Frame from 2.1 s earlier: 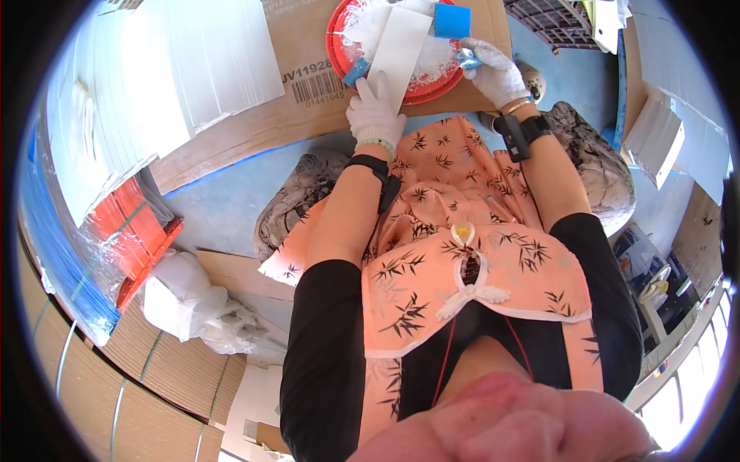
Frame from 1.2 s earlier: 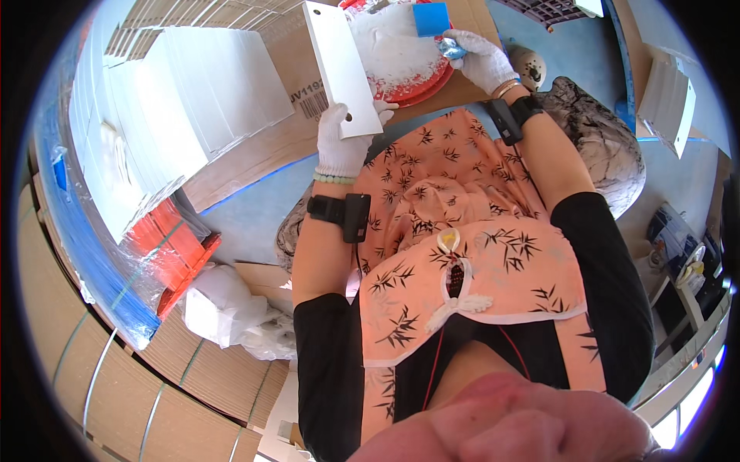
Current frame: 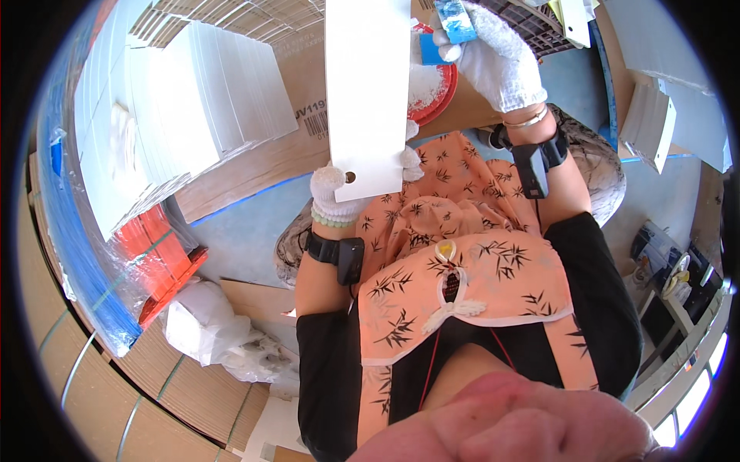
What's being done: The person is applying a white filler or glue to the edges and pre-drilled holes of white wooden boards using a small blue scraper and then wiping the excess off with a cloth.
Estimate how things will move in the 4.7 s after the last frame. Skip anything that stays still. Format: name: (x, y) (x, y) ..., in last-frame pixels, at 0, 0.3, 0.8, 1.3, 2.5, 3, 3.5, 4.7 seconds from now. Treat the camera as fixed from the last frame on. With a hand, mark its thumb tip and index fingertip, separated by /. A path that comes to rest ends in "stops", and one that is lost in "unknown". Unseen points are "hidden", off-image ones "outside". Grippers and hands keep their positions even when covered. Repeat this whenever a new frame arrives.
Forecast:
white wooden board with holes: (368, 75) (369, 78) (258, 107) (291, 88) (375, 87) (384, 87) (383, 85) (410, 81)
small blue scraper: (454, 20) (465, 15) (525, 10) (495, 17) (430, 4) (424, 5) (450, 6) (416, 5)
left hand: (333, 178)/(388, 109) (336, 186)/(394, 111) (277, 195)/(304, 101) (319, 180)/(341, 95) (365, 183)/(410, 116) (374, 181)/(416, 116) (374, 173)/(414, 115) (416, 179)/(424, 123)
right hand: (483, 13)/(451, 13) (494, 6)/(458, 0) (552, 9)/outside (521, 7)/outside outside (452, 7)/outside (475, 4)/outside (443, 0)/outside

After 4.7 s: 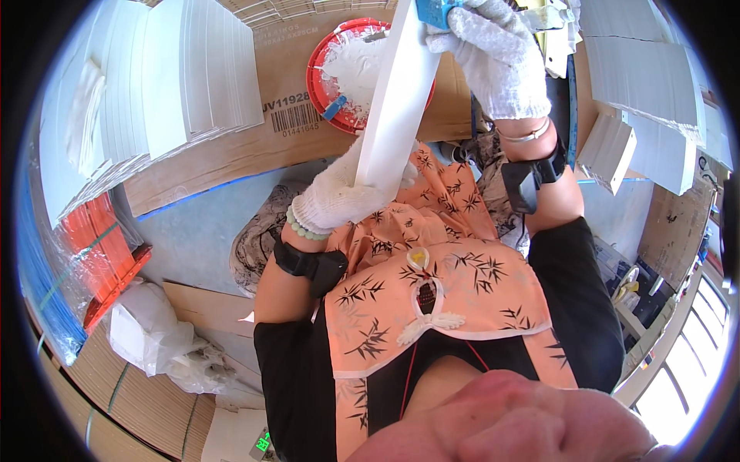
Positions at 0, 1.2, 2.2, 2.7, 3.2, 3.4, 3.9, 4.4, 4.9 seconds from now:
white wooden board with holes: (399, 87) (390, 105) (275, 102) (274, 76) (361, 48) (374, 55) (296, 84) (289, 92) (275, 98)
small blue scraper: (436, 10) (442, 30) (370, 109) (422, 117) (456, 82) (458, 84) (438, 54) (407, 86) (401, 94)
left hand: (393, 189)/(404, 131) (349, 172)/(405, 139) (243, 120)/(301, 64) (304, 155)/(328, 77) (353, 182)/(383, 107) (359, 190)/(389, 115) (279, 96)/(310, 63) (259, 101)/(283, 71) (267, 115)/(263, 101)
right hand: (467, 12)/outside (502, 42)/outside (397, 103)/(360, 86) (450, 120)/(396, 83) (479, 87)/(430, 52) (488, 92)/(432, 55) (471, 54)/(437, 37) (414, 85)/(407, 79) (405, 94)/(400, 88)

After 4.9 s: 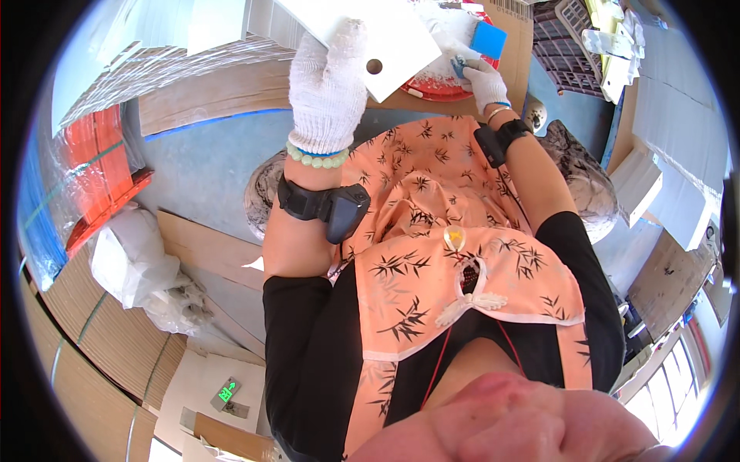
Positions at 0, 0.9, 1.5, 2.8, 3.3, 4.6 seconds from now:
white wooden board with holes: (353, 23) (368, 19) outside (716, 194) (658, 201) (687, 202)
left hand: (339, 37)/(335, 24) (371, 30)/(376, 16) (319, 21)/outside (419, 72)/(415, 36) (371, 92)/(364, 71) (253, 35)/(236, 45)
right hand: (464, 69)/(460, 62) (478, 56)/(485, 52) (533, 35)/(528, 18) unknown

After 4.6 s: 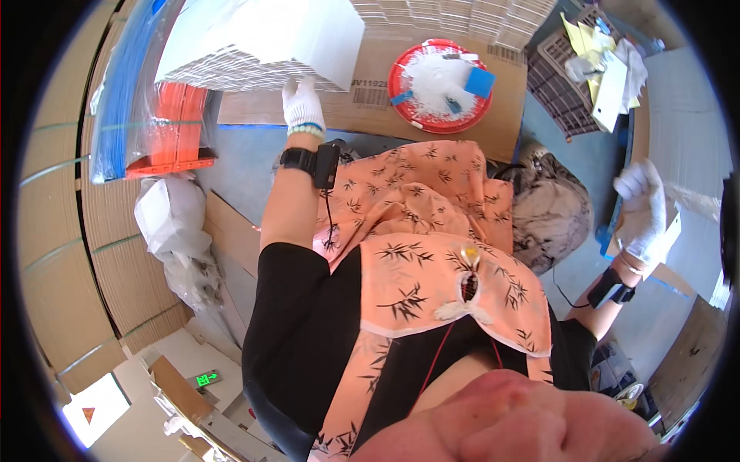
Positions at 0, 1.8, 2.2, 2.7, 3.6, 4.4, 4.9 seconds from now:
white wooden board with holes: hidden (254, 97) (251, 102) (279, 107) (329, 116) (306, 91) (313, 94)
white wiping cloth: hidden hidden hidden (218, 66) (238, 82) (264, 33) (267, 31)
left hand: (306, 77)/(295, 80) (216, 105)/(257, 51) (215, 117)/(245, 66) (220, 105)/(261, 59) (260, 71)/(296, 33) (294, 97)/(332, 84) (294, 96)/(340, 78)
right hand: (658, 193)/(642, 160) (291, 1)/outside outside (236, 88)/(210, 85) (255, 117)/(231, 111) (222, 33)/(224, 23) (233, 35)/(231, 25)

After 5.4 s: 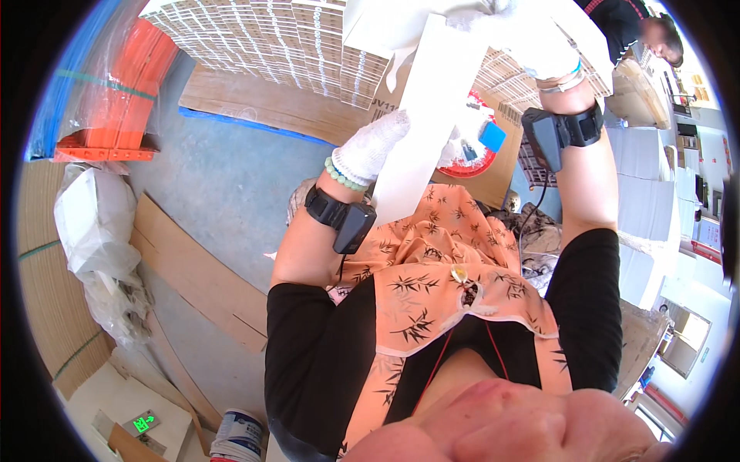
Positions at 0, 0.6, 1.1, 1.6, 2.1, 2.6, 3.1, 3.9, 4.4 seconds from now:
white wooden board with holes: (425, 115) (427, 109) (396, 122) (343, 111) (395, 101) (343, 163) (365, 144) (416, 80) (440, 128)
white wiping cloth: (399, 29) (560, 57) (405, 71) (416, 170) (428, 87) (398, 61) (441, 26) (512, 91) (444, 9)
left hand: (417, 108)/(449, 114) (405, 78)/(450, 91) (344, 79)/(408, 77) (257, 77)/(337, 36) (325, 40)/(388, 28) (301, 102)/(340, 83) (335, 95)/(363, 84) (412, 99)/(400, 63) (445, 123)/(446, 91)
right hand: (453, 25)/(434, 6) (532, 45)/(522, 15) (398, 53)/(384, 24) (440, 200)/(421, 184) (479, 158)/(444, 126) (414, 89)/(416, 67) (421, 92)/(428, 50) (525, 126)/(519, 121) (443, 49)/(435, 17)

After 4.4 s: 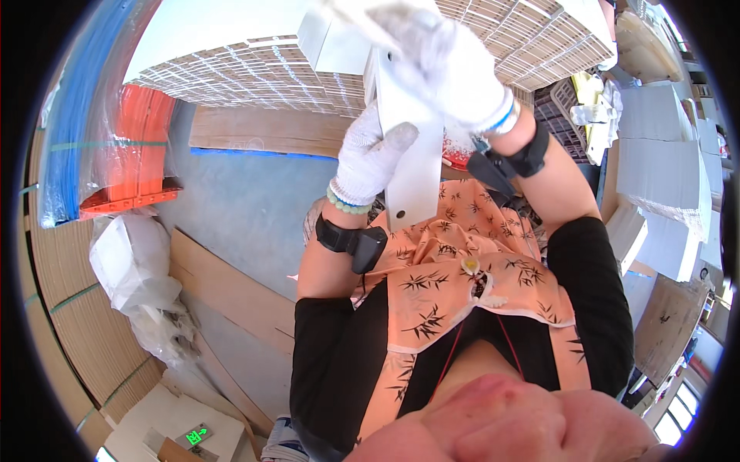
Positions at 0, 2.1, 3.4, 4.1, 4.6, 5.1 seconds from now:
white wooden board with holes: (413, 133) (426, 149) (436, 160) (427, 130) (388, 132) (406, 72)
white wiping cloth: (376, 21) (381, 91) hidden (462, 76) (406, 85) (425, 106)
left hand: (414, 128)/(412, 95) (361, 115)/(378, 94) (361, 92)/(386, 94) (418, 147)/(423, 134) (370, 111)/(399, 110) (406, 96)/(436, 91)
right hand: (389, 59)/(371, 32) (442, 144)/(429, 121) (446, 127)/(428, 117) (442, 82)/(429, 75) (427, 127)/(419, 114) (440, 154)/(434, 138)

